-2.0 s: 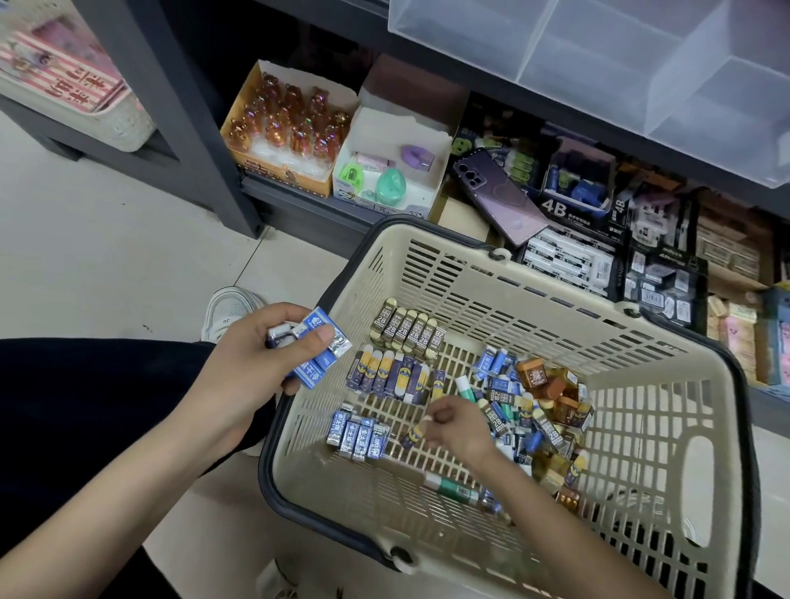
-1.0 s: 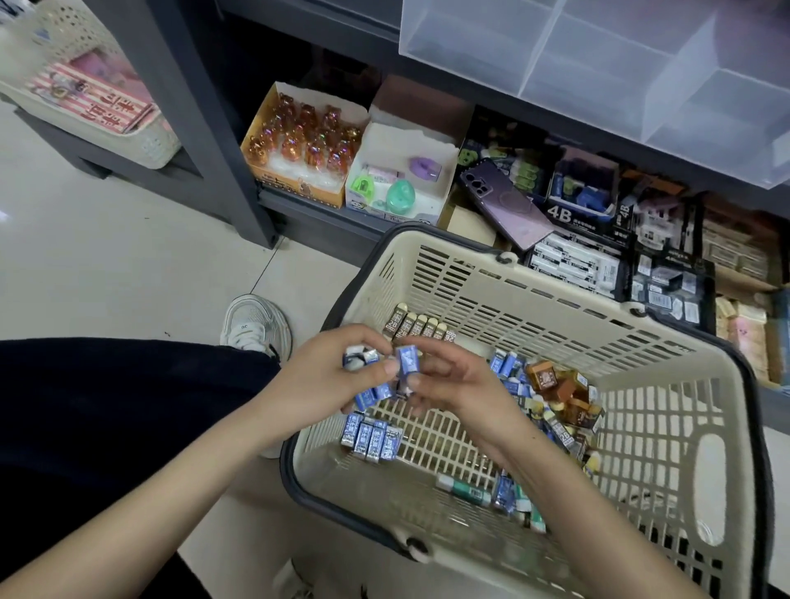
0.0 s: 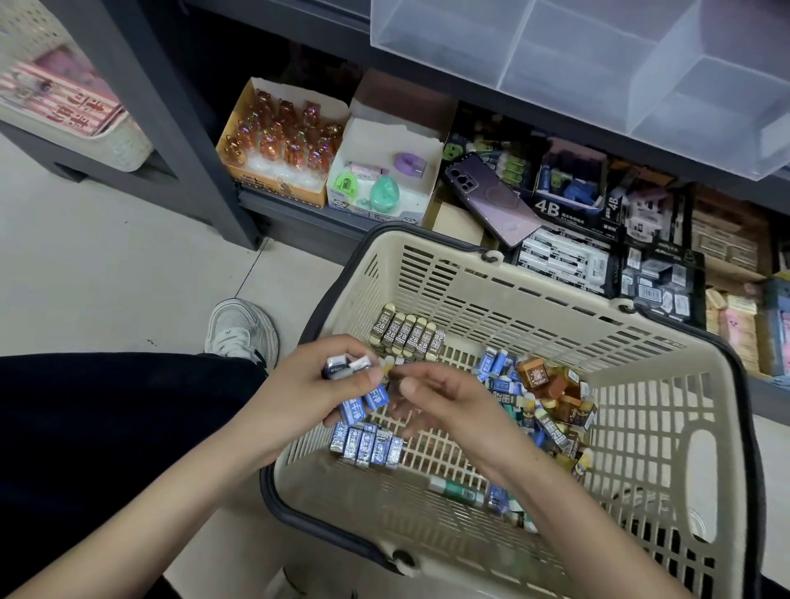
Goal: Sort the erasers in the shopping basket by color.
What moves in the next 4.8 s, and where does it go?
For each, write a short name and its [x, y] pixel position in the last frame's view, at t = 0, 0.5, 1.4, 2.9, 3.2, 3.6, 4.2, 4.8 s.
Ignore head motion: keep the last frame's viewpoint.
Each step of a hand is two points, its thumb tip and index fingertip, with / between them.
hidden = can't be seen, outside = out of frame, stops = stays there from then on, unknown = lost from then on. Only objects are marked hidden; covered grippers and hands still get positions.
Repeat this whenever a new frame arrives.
bunch of blue-and-white erasers: [358, 387] [382, 415] [400, 433] hidden hidden hidden hidden hidden
blue-and-white eraser: hidden hidden [434, 440] [412, 462] stops
green-and-white stick eraser: [471, 403] [471, 403] [471, 403] [471, 403] [471, 403] [471, 403] [458, 417] [450, 422]
green-and-white stick eraser: [470, 427] [470, 427] [470, 427] [470, 427] [470, 427] [470, 427] [442, 431] [446, 439]
left hand: [385, 371]/[385, 372] [385, 433]/[395, 406] [410, 435]/[415, 430] [338, 378]/[351, 338] [342, 375]/[352, 342] [345, 381]/[349, 346] [349, 381]/[347, 356] [344, 380]/[347, 356]
right hand: [396, 392]/[384, 387] [414, 463]/[416, 441] [413, 445]/[412, 418] [408, 452]/[399, 421] [486, 419]/[492, 394] [485, 429]/[482, 387] [480, 452]/[466, 400] [483, 433]/[470, 406]

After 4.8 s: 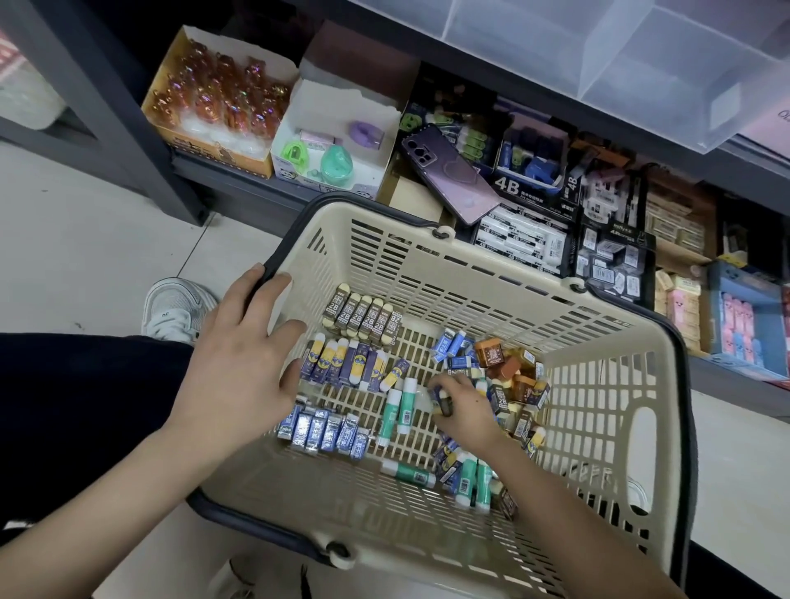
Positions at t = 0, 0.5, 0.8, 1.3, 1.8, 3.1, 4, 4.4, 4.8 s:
brown-sleeved cream eraser: [444, 400] [410, 381] [416, 382] hidden hidden [358, 310] hidden hidden hidden
purple-and-yellow eraser: hidden [379, 365] [353, 374] [349, 370] [320, 346] [282, 268] hidden hidden hidden
blue-and-white eraser: hidden hidden [376, 390] [372, 396] [361, 445] stops
left hand: [285, 364]/[289, 338] [386, 378]/[392, 366] [364, 397]/[379, 373] [357, 395]/[363, 380] [334, 352]/[315, 345] [286, 283]/[282, 257] [276, 313]/[280, 274] [315, 323]/[328, 299] [272, 311]/[278, 272]
right hand: [440, 415]/[427, 389] [375, 405]/[379, 344] [386, 404]/[379, 358] [376, 407]/[374, 380] [368, 446]/[364, 433] [361, 300]/[359, 302] [366, 345]/[374, 333] [386, 378]/[388, 360] [391, 385]/[393, 350]

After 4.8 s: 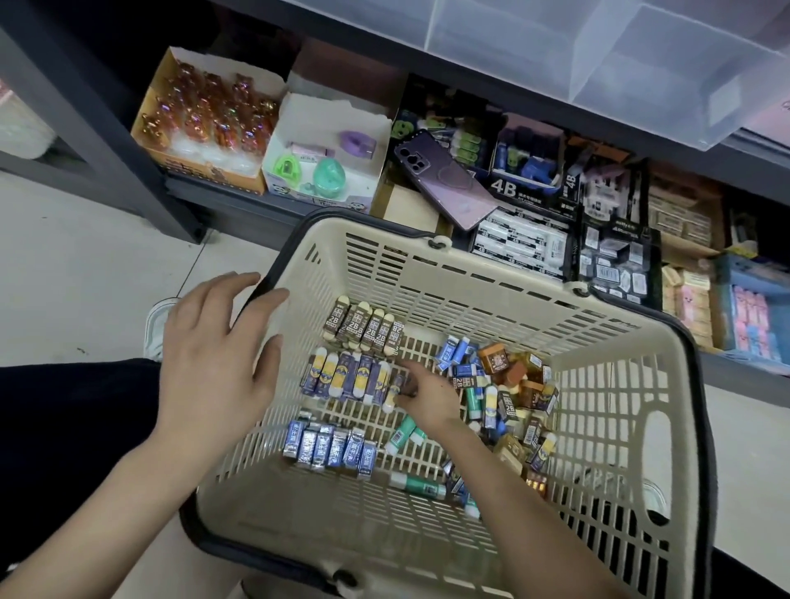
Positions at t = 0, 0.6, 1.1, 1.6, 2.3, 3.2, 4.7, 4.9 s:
bunch of blue erasers: hidden hidden hidden hidden [409, 403] [373, 402] [375, 355] [368, 356]
left hand: [268, 333]/[273, 292] [394, 387]/[413, 369] [370, 372]/[387, 356] [377, 366]/[380, 340] [430, 395]/[432, 377] [399, 392]/[397, 372] [386, 326]/[384, 336] [385, 322]/[380, 331]
right hand: [396, 396]/[397, 360] [462, 379]/[460, 351] [439, 374]/[439, 344] [436, 381]/[440, 357] [478, 412]/[472, 383] [449, 397]/[445, 385] [439, 358]/[436, 341] [444, 360]/[432, 347]

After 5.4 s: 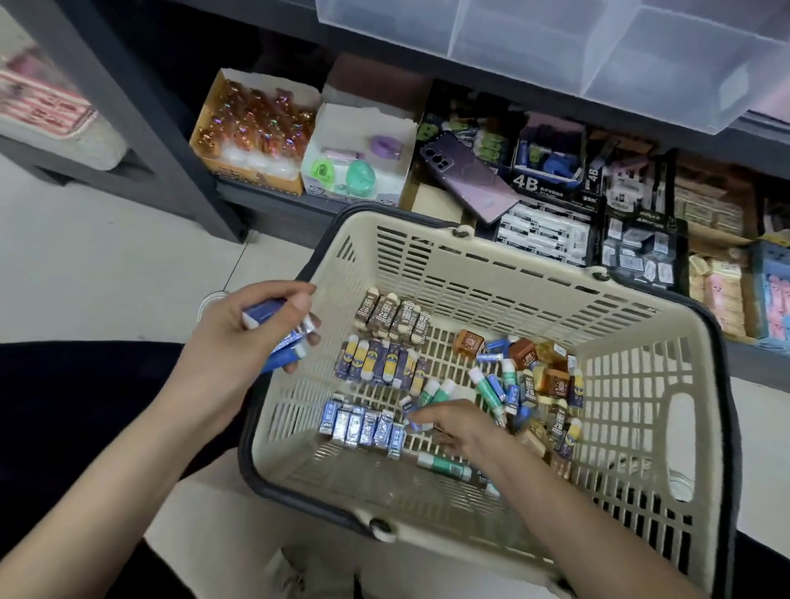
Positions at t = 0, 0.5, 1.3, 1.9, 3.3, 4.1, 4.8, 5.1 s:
bunch of blue erasers: [279, 333] [284, 327] [283, 305] [319, 318] [379, 431] hidden hidden hidden
blue-and-white eraser: [415, 417] [394, 440] [394, 440] [394, 440] [394, 440] hidden hidden hidden
green-and-white stick eraser: [446, 402] [446, 402] [446, 402] [446, 402] [446, 402] [446, 402] [469, 432] [469, 429]
green-and-white stick eraser: [421, 405] [421, 405] [421, 405] [421, 405] [421, 405] [426, 403] [459, 420] [457, 420]
left hand: [308, 297]/[319, 292] [309, 294]/[318, 292] [311, 323]/[313, 270] [359, 333]/[346, 291] [368, 436]/[387, 415] [413, 414]/[431, 393] [438, 432]/[457, 395] [434, 432]/[456, 395]
right hand: [403, 420]/[413, 417] [384, 438]/[409, 444] [404, 356]/[410, 367] [389, 319]/[377, 341] [466, 415]/[454, 407] [482, 438]/[476, 410] [479, 454]/[472, 420] [475, 459]/[470, 428]

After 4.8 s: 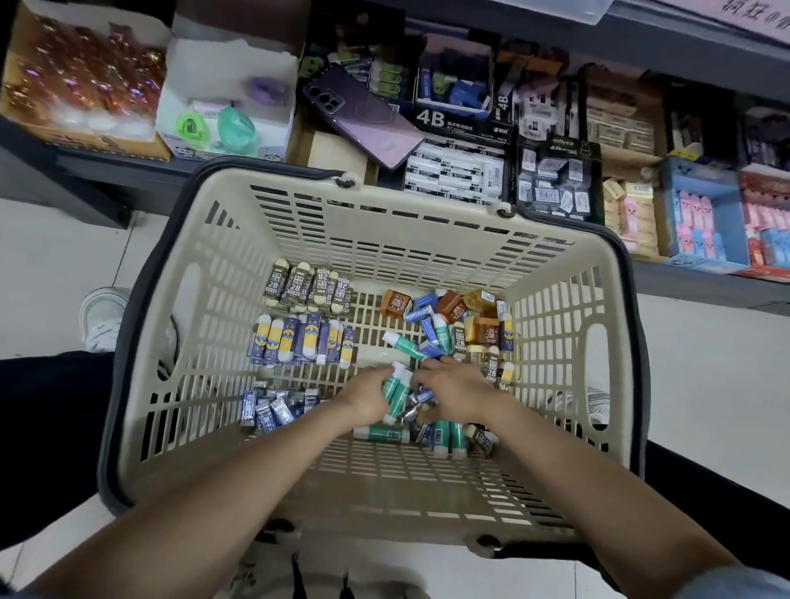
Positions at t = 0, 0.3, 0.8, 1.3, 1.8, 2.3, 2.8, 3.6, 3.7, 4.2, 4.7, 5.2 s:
bunch of purple-and-yellow erasers: hidden hidden hidden [418, 340] [377, 363] [204, 343] [107, 288] [112, 281] [117, 281] [171, 311] [162, 302] [150, 281]
blue-and-white eraser: hidden hidden hidden hidden [410, 337] [355, 347] [340, 348] [313, 425] stops
purple-and-yellow eraser: hidden hidden hidden hidden hidden hidden hidden hidden hidden hidden [315, 337] [350, 346]
green-and-white stick eraser: [390, 385] [387, 386] [388, 392] [391, 406] hidden hidden hidden hidden hidden hidden hidden hidden
left hand: [372, 401]/[390, 358] [367, 402]/[389, 360] [385, 407]/[399, 373] [407, 317]/[414, 331] [385, 324]/[399, 335] [230, 336]/[246, 318] [135, 283]/[150, 271] [145, 285]/[167, 278] [148, 285]/[173, 272] [210, 318]/[214, 304] [209, 308]/[187, 287] [174, 279]/[178, 261]
right hand: [417, 415]/[409, 382] [413, 420]/[408, 389] [415, 427]/[415, 399] [415, 350]/[425, 339] [388, 359]/[387, 356] [353, 342]/[349, 339] [340, 348]/[348, 343] [310, 413]/[318, 402] [304, 427]/[313, 406] [294, 364]/[300, 367] [320, 323]/[317, 315] [344, 321]/[351, 320]

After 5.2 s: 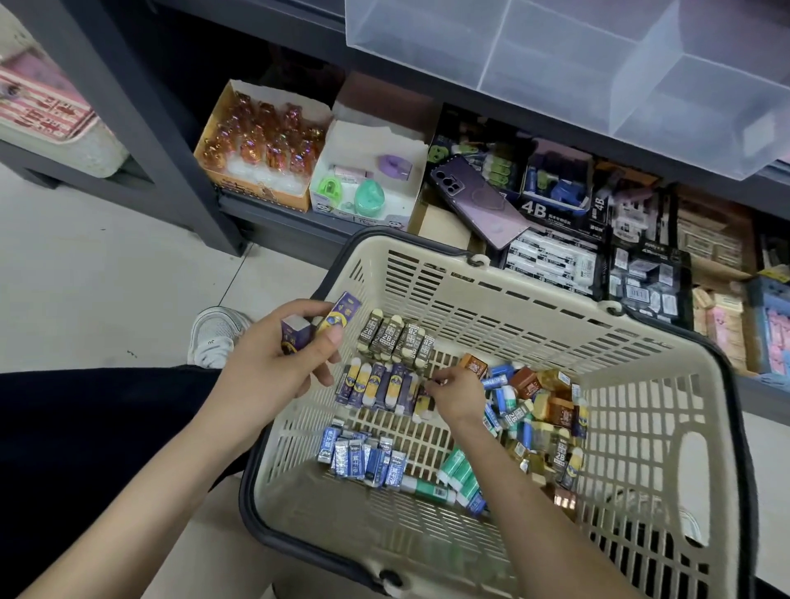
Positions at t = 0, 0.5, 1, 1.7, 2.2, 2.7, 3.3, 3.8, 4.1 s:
bunch of purple-and-yellow erasers: [318, 325] [329, 332] [343, 359] [363, 351] [406, 381] [420, 392] hidden hidden hidden
left hand: [339, 327]/[340, 311] [345, 333]/[342, 320] [367, 361]/[365, 364] [364, 352]/[376, 340] [411, 380]/[401, 382] [347, 355]/[345, 320] [401, 374]/[410, 357] [489, 411]/[505, 385] [496, 408]/[499, 366]
right hand: [424, 376]/[429, 377] [424, 390]/[427, 380] [388, 356]/[384, 340] [424, 372]/[423, 367] [414, 378]/[412, 361] [416, 384]/[422, 377] [498, 402]/[502, 393] [550, 419]/[550, 401] [549, 413]/[553, 393]

